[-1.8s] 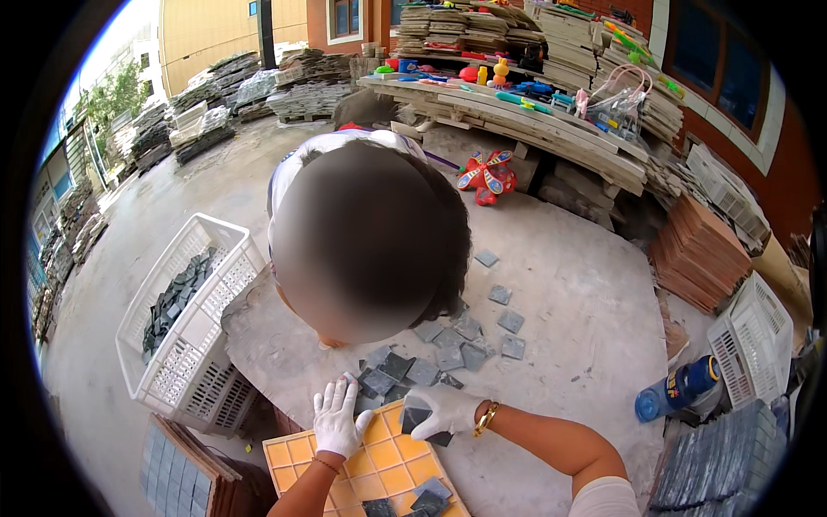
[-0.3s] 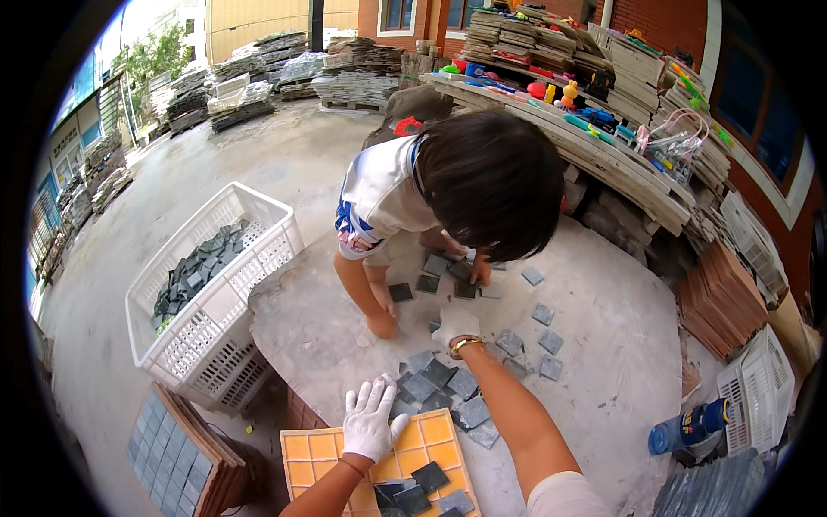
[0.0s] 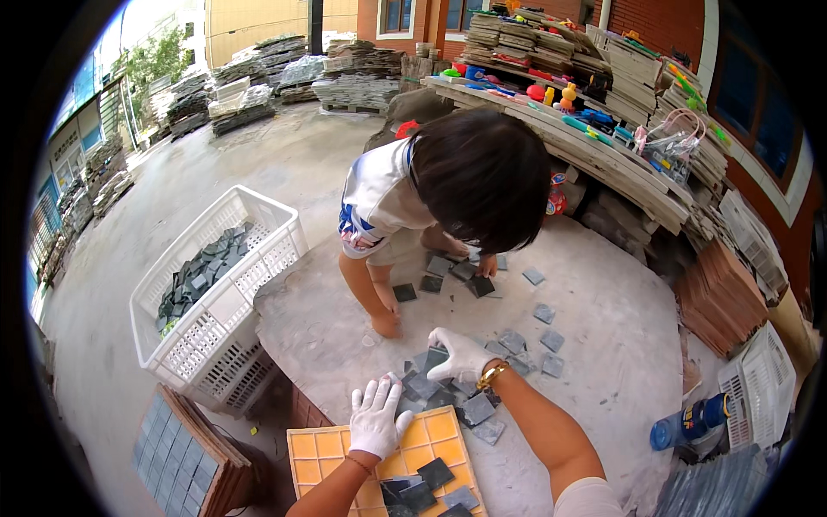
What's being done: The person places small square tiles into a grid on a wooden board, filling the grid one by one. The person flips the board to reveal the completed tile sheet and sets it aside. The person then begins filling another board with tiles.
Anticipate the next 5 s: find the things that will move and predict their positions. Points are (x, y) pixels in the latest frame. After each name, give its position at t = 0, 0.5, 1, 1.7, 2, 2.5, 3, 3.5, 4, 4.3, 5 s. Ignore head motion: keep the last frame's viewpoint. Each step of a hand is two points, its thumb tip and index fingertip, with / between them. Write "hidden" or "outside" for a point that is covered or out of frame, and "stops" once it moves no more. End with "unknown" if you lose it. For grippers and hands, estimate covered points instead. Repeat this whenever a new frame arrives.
bunch of gray square tiles: (509, 352) (509, 352) (509, 352) (509, 352) (508, 355) (510, 376) hidden hidden hidden hidden hidden
right hand: (433, 379)/(435, 348) (454, 367)/(467, 342) (442, 405)/(447, 388) (511, 351)/(512, 343) (502, 348)/(509, 333) (496, 388)/(503, 365) (468, 367)/(485, 346) (504, 333)/(509, 327) (518, 325)/(527, 314) (465, 411)/(483, 385) (454, 386)/(459, 375)

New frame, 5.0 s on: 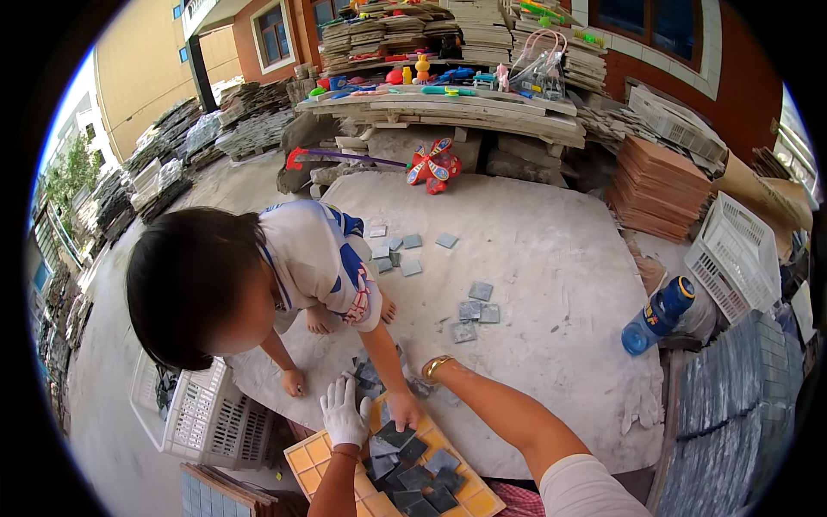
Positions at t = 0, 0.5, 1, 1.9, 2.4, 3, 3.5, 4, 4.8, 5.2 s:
yellow grid board: (392, 473) (389, 476) (374, 451) (380, 464) (384, 467) (387, 476) (383, 475) (383, 470) (371, 456) (370, 455)
dark green square tile: hidden hidden hidden hidden (362, 286) (362, 286) (362, 286) (362, 286) (383, 278) (363, 283)
right hand: (404, 367)/(406, 356) (399, 411)/(397, 392) (385, 284)/(384, 265) (450, 323)/(447, 304) (445, 354)/(439, 330) (440, 350)/(429, 324) (382, 375)/(385, 350) (395, 363)/(385, 346) (397, 291)/(401, 271) (377, 296)/(379, 277)

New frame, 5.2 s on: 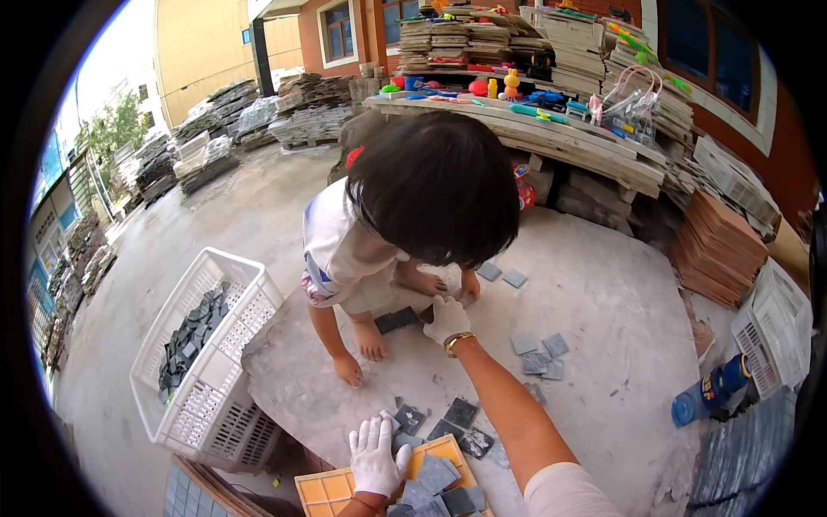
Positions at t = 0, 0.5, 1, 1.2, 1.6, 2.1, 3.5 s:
yellow grid board: (394, 496) (393, 492) (394, 501) (396, 499) (390, 501) (398, 508) outside
dark slate square tile: (386, 323) (386, 323) (386, 323) (386, 323) (412, 333) (448, 345) hidden
left hand: (406, 448)/(384, 419) (410, 449)/(385, 420) (409, 446)/(386, 417) (409, 445)/(387, 417) (410, 450)/(386, 420) (409, 443)/(386, 413) (345, 514)/outside
right hand: (430, 324)/(436, 304) (405, 322)/(397, 304) (429, 424)/(417, 397) (411, 399)/(403, 373) (395, 329)/(393, 319) (449, 357)/(458, 337) outside

